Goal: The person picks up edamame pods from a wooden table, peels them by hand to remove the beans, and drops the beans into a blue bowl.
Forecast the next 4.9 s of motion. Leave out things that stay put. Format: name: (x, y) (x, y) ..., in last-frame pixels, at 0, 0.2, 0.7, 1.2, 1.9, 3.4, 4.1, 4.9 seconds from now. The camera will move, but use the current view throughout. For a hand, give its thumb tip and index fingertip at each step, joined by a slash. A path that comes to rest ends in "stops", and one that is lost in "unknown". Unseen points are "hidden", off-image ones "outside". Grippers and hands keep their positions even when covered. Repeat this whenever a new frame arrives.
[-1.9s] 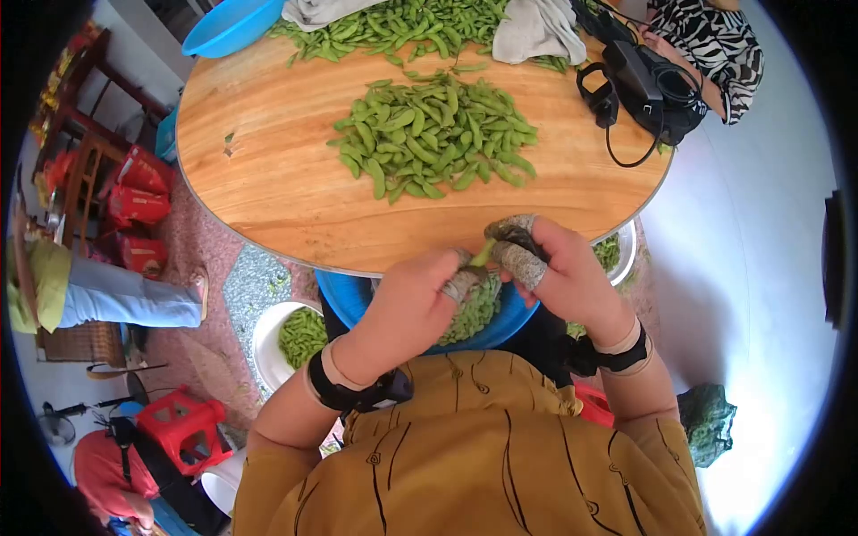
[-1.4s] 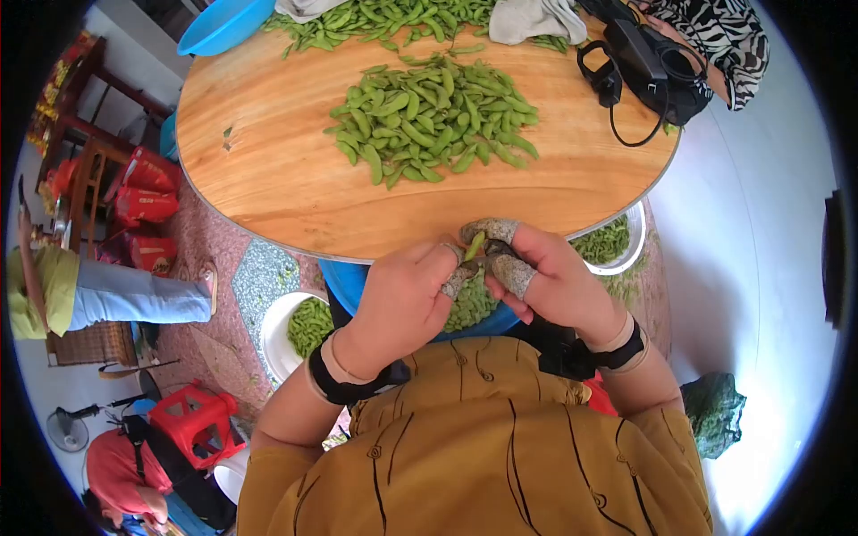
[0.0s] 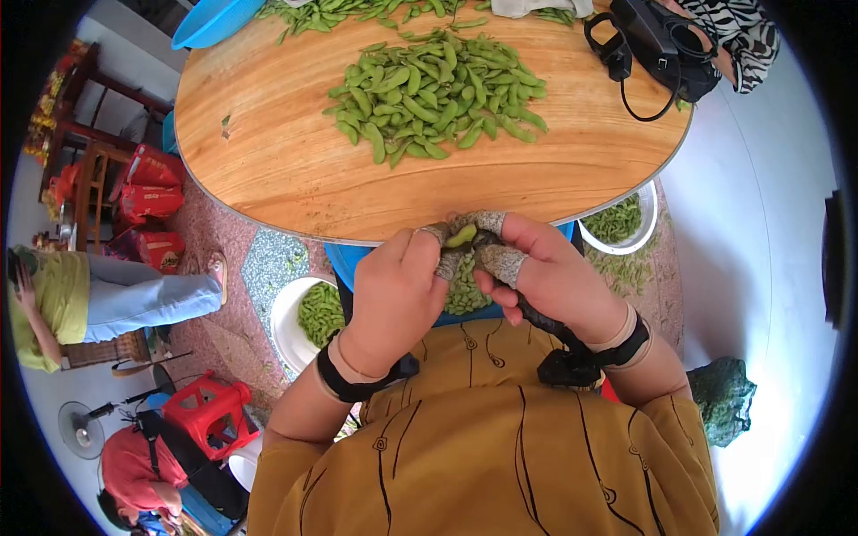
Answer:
green edamame pod: (461, 237) (463, 244) (475, 305) (450, 273) (349, 306) hidden hidden hidden
green edamame pod: (517, 131) (517, 131) (517, 131) (517, 131) (517, 131) (485, 252) (470, 256) (474, 265)
left hand: (435, 252)/(438, 239) (441, 261)/(449, 261) (437, 323)/(457, 329) (426, 300)/(439, 298) (344, 320)/(336, 315) (466, 277)/(468, 267) (442, 288)/(449, 272) (455, 280)/(470, 284)
right hand: (486, 257)/(461, 250) (492, 273)/(469, 259) (492, 311)/(492, 288) (485, 285)/(487, 271) (509, 216)/(517, 200) (510, 262)/(484, 252) (494, 271)/(475, 271) (502, 274)/(485, 280)

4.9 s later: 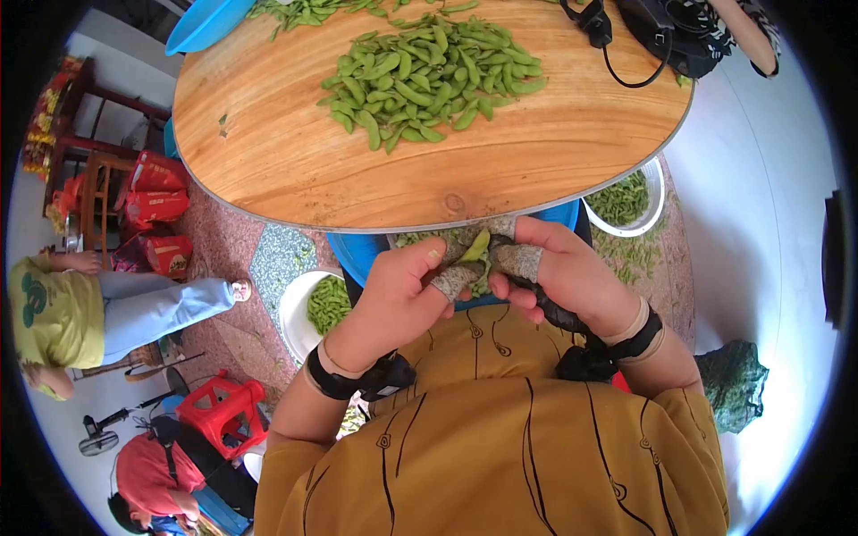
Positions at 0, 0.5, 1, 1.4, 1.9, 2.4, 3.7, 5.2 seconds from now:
green edamame pod: (476, 248) (474, 238) (478, 252) (471, 269) (450, 269) (457, 269) hidden hidden
left hand: (456, 264)/(471, 267) (455, 256)/(474, 268) (448, 263)/(477, 267) (464, 286)/(474, 292) (444, 294)/(452, 298) (440, 289)/(452, 295) (329, 318)/(328, 295) (466, 200)/(471, 176)
right hand: (503, 256)/(486, 262) (491, 247)/(483, 251) (487, 266)/(478, 252) (488, 281)/(495, 257) (500, 259)/(506, 248) (507, 265)/(512, 245) (547, 211)/(556, 203) (561, 198)/(540, 178)

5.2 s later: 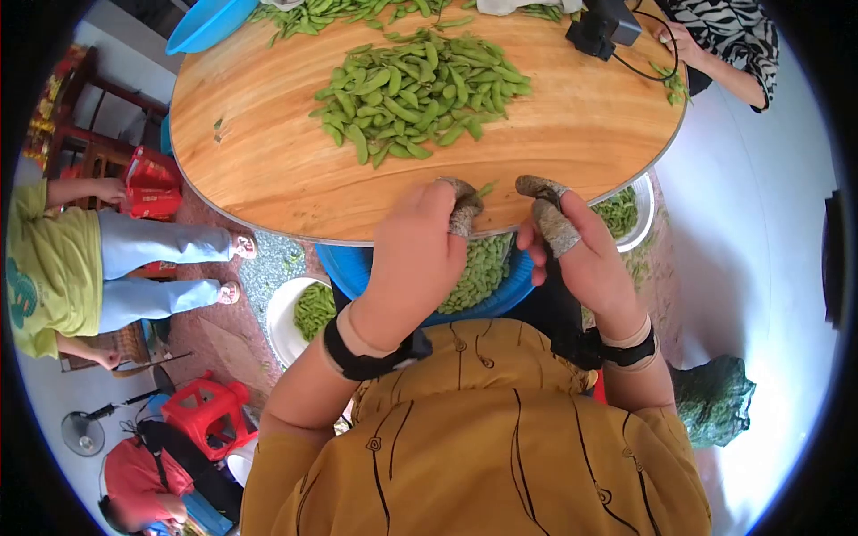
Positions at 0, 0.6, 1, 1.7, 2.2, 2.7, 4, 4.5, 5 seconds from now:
green edamame pod: (483, 192) (480, 214) (484, 255) (454, 261) (452, 267) (445, 265) hidden hidden hidden
green edamame pod: hidden hidden hidden hidden hidden hidden hidden (431, 242) (449, 261)
left hand: (448, 217)/(453, 193) (457, 254)/(476, 240) (463, 280)/(470, 270) (426, 269)/(446, 294) (449, 271)/(461, 269) (430, 280)/(453, 265) (421, 286)/(435, 272) (299, 321)/(292, 305) (297, 305)/(291, 300)
right hand: (540, 217)/(522, 197) (522, 266)/(486, 218) (522, 269)/(482, 255) (497, 279)/(465, 270) (464, 262)/(464, 269) (480, 289)/(480, 269) (484, 139)/(500, 127) (461, 246)/(450, 221) (481, 272)/(473, 256)

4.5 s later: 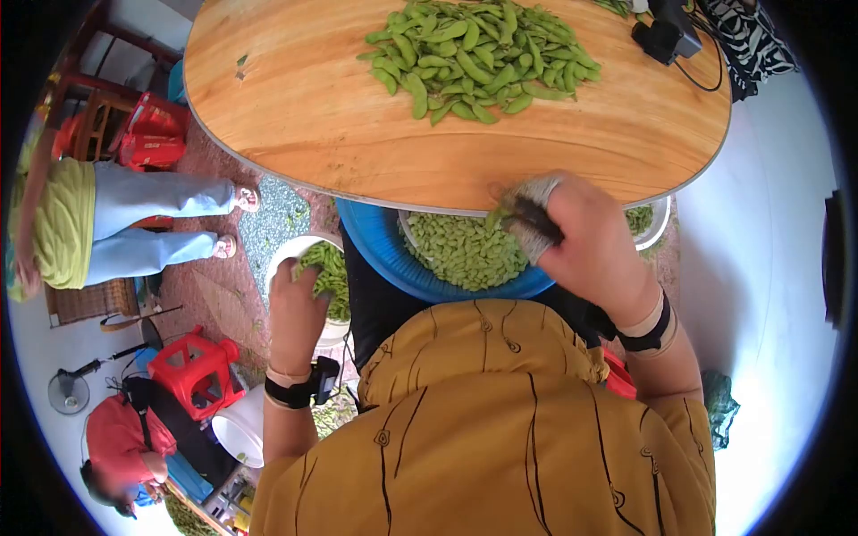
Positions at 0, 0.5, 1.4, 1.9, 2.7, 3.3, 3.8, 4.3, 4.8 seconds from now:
green edamame pod: (497, 218) (509, 241) (491, 244) (481, 246) (487, 252) (485, 246) (496, 265) (506, 261) (514, 243)
left hand: (312, 286)/(307, 268) (313, 268)/(306, 263) (472, 272)/(479, 266) (469, 264)/(476, 259) (479, 263)/(484, 257) (469, 264)/(476, 269) (458, 284)/(486, 287) (476, 278)/(485, 282) (494, 250)/(513, 253)
right hand: (527, 227)/(524, 199) (540, 258)/(539, 240) (509, 270)/(504, 240) (518, 280)/(505, 274) (527, 273)/(496, 260) (531, 282)/(503, 262) (527, 274)/(533, 254) (522, 265)/(515, 262) (531, 257)/(514, 245)

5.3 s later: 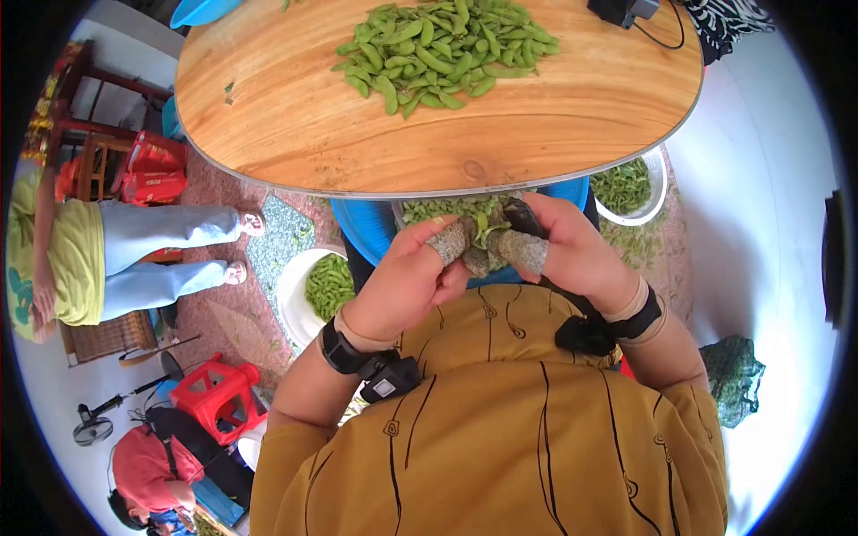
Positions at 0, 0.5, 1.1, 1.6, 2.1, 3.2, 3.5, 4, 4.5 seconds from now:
green edamame pod: (483, 225) (486, 249) (454, 231) hidden hidden hidden hidden hidden hidden
green edamame pod: (513, 71) (513, 71) (513, 71) (503, 71) (467, 169) (497, 189) (495, 190) (501, 199) (488, 190)
left hand: (464, 235)/(479, 244) (471, 244)/(491, 254) (433, 233)/(441, 244) (352, 264)/(342, 255) (474, 196)/(490, 180) (480, 207)/(502, 204) (482, 218)/(495, 205) (480, 230)/(501, 213) (457, 234)/(465, 212)
right hand: (498, 243)/(483, 229) (505, 248)/(497, 236) (511, 243)/(511, 223) (539, 84)/(540, 71) (506, 201)/(505, 174) (540, 229)/(496, 202) (544, 226)/(502, 193) (538, 211)/(503, 205) (529, 205)/(514, 203)

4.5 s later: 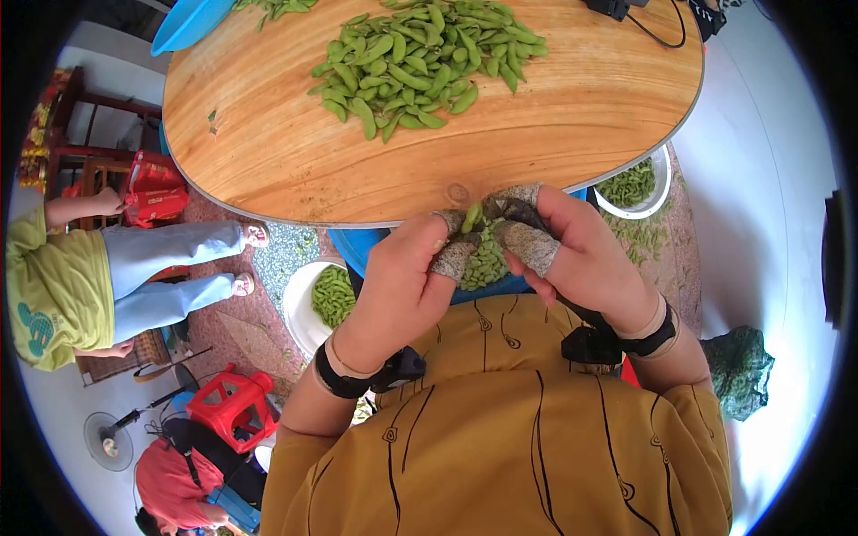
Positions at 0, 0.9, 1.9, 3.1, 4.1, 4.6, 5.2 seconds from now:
green edamame pod: (472, 218) (486, 272) (473, 253) (481, 239) (481, 282) (471, 279) (457, 281)
left hand: (443, 264)/(450, 242) (456, 281)/(489, 284) (452, 268)/(465, 265) (463, 264)/(478, 260) (460, 307)/(473, 309) (459, 319)/(466, 317) (449, 310)/(458, 317)
right hand: (513, 237)/(498, 234) (507, 257)/(506, 262) (510, 238)/(500, 233) (516, 249)/(527, 229) (506, 289)/(508, 264) (506, 290)/(512, 270) (478, 293)/(487, 289)

